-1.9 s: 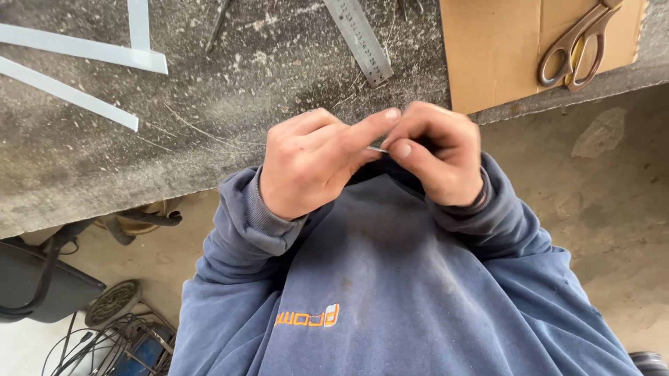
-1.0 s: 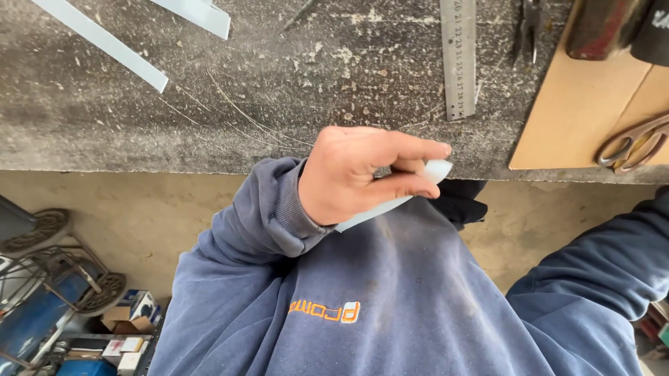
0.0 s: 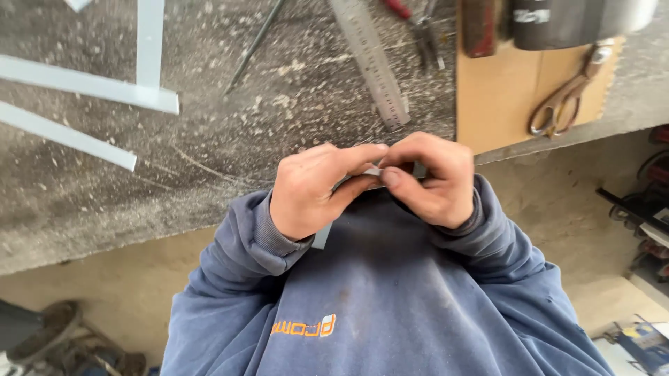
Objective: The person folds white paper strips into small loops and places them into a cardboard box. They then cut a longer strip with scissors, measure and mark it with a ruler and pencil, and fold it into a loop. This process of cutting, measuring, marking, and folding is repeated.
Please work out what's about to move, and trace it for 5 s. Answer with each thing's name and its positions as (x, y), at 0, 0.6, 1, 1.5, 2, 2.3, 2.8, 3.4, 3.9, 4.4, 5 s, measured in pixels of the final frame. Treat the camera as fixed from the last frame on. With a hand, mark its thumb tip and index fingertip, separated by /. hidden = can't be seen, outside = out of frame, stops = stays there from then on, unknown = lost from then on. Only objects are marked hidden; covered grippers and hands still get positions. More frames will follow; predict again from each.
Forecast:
white paper strip: (345, 188) (357, 214) (383, 185) (318, 221) (306, 211) (304, 211) (296, 211) (294, 214) stops
bronze-handled scissors: (575, 86) (575, 86) (575, 86) (575, 86) (553, 97) (545, 113) (437, 191) (384, 187) stops
left hand: (376, 182)/(379, 148) (389, 188)/(409, 140) (347, 166)/(364, 141) (397, 174)/(391, 172) (386, 163)/(380, 168) (387, 167)/(378, 173) (381, 158)/(373, 166) (380, 167)/(374, 168) (376, 171)/(374, 167) stops
right hand: (388, 170)/(390, 162) (396, 181)/(391, 178) (451, 155)/(436, 153) (411, 181)/(417, 174) (531, 139)/(550, 133) (522, 161)/(526, 158) (421, 242)/(417, 221) (389, 253)/(375, 203) (388, 245)/(378, 200) stops

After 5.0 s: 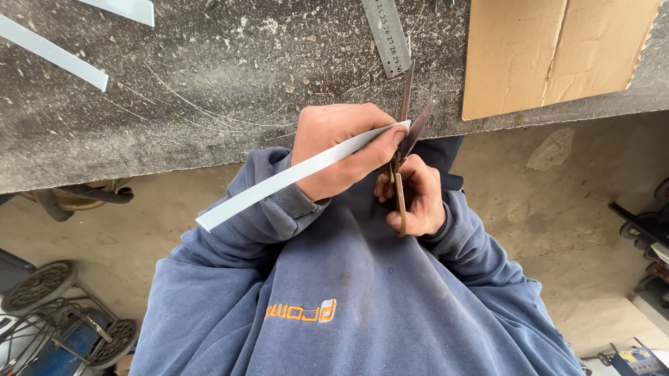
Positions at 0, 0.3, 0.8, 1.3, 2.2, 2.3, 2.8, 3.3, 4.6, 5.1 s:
white paper strip: (301, 171) (301, 172) (300, 174) (299, 178) (297, 177) (294, 175) (324, 163) (455, 150) (315, 148) (295, 123)
bronze-handled scissors: (397, 161) (397, 162) (396, 166) (397, 168) (394, 166) (394, 166) (422, 170) (512, 187) (615, 30) (615, 30)
left hand: (400, 130)/(397, 129) (400, 132)/(398, 131) (402, 134)/(400, 134) (401, 138)/(398, 137) (397, 138)/(392, 140) (397, 137)/(391, 139) (433, 138)/(425, 140) (552, 173)/(537, 174) (370, 148)/(380, 152) (335, 133)/(332, 95)
right hand: (391, 221)/(388, 174) (391, 221)/(388, 176) (391, 220)/(388, 179) (394, 227)/(387, 180) (385, 221)/(388, 185) (384, 220)/(388, 186) (402, 223)/(403, 187) (465, 233)/(470, 202) (395, 105)/(396, 102) outside

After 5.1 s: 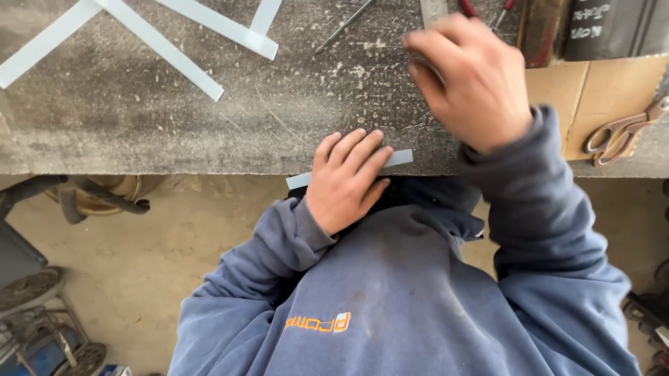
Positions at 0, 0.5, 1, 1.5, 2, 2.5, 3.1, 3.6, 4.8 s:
white paper strip: (350, 169) (353, 142) (348, 136) (346, 134) (350, 136) (352, 136) (358, 135) (318, 141) (317, 141)
steel ruler: (434, 13) (434, 13) (441, 68) (432, 103) (430, 107) (426, 99) (418, 94) (404, 87) (404, 127)
thin metal scribing rod: (345, 25) (407, 88) (451, 134) (432, 195) (426, 197) (428, 209) (422, 191) (486, 207) (486, 143)
left hand: (383, 180)/(386, 148) (390, 151)/(396, 133) (400, 181)/(399, 140) (394, 180)/(403, 138) (387, 177)/(401, 139) (387, 173)/(411, 146) (387, 178)/(410, 141) (403, 159)/(405, 104) (404, 160)/(407, 104)

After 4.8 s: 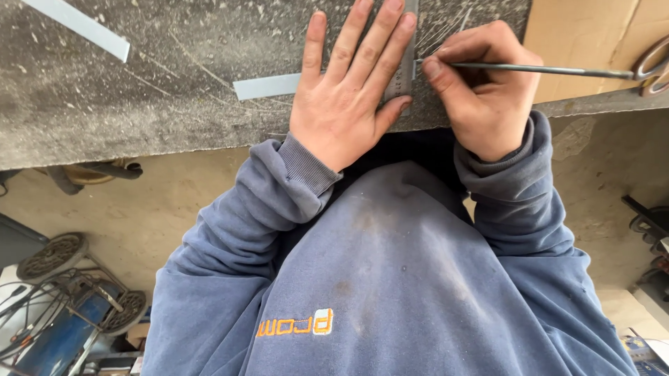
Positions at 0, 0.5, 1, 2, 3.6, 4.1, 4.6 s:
steel ruler: (407, 52) (403, 73) (402, 78) (402, 74) hidden hidden hidden
thin metal scribing rod: (538, 69) (503, 71) (496, 82) (491, 69) (491, 88) (491, 79) (493, 68)
left hand: (408, 99)/(409, 15) (408, 95)/(406, 23) (407, 95)/(401, 31) (408, 97)/(402, 38) unknown
right hand: (427, 60)/(447, 56) (440, 66)/(453, 59) (439, 70)/(446, 68) (442, 76)/(459, 62) (445, 85)/(452, 80) (445, 84)/(454, 79) (442, 79)/(446, 70)

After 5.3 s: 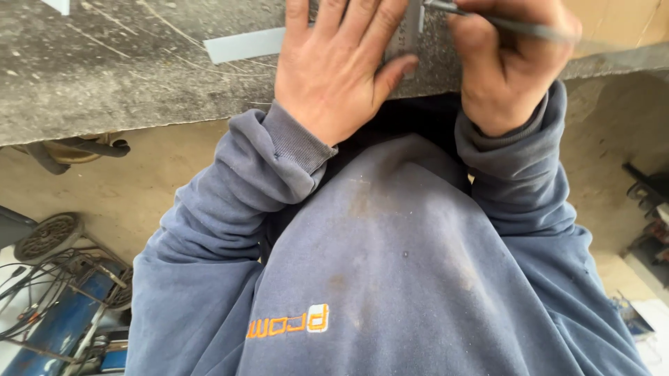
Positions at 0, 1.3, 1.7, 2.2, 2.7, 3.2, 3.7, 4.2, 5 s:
white paper strip: (267, 42) (438, 128) (444, 118) (426, 114) (428, 120) (448, 93) (451, 106) (447, 94) (610, 57)
steel ruler: (408, 31) outside stops
thin metal scribing rod: (523, 27) outside stops
left hand: (412, 60)/outside (421, 145)/(422, 116) (438, 116)/(459, 76) (425, 105)/(435, 74) (430, 109)/(442, 88) (437, 117)/(457, 104) (429, 107)/(437, 93) (427, 94)/(435, 74) (405, 99)/(412, 85)
right hand: (457, 22)/(463, 14) (474, 119)/(505, 83) (450, 106)/(471, 86) (440, 95)/(454, 78) (439, 90)/(463, 89) (434, 127)/(474, 109) (455, 104)/(473, 85) (458, 99)/(477, 81) (427, 105)/(442, 92)

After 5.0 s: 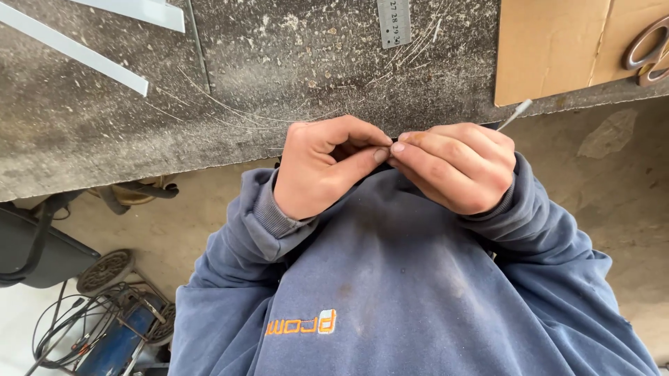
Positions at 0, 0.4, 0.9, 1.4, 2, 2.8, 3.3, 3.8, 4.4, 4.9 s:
white paper strip: (514, 114) (405, 179) (407, 195) (407, 189) (409, 176) (414, 146) (410, 147) (405, 148) (398, 147) (398, 143)
left hand: (381, 150)/(385, 141) (393, 178)/(398, 161) (401, 194)/(400, 180) (403, 188)/(396, 176) (400, 180)/(397, 161) (390, 166)/(390, 133) (391, 153)/(395, 137) (392, 156)/(390, 138) (391, 152)/(385, 137) (383, 149)/(382, 135)
right hand: (398, 153)/(401, 145) (407, 179)/(417, 162) (404, 189)/(415, 173) (403, 185)/(414, 169) (413, 175)/(420, 163) (408, 152)/(418, 128) (409, 151)/(413, 129) (404, 152)/(406, 134) (400, 150)/(402, 133) (396, 152)/(405, 132)

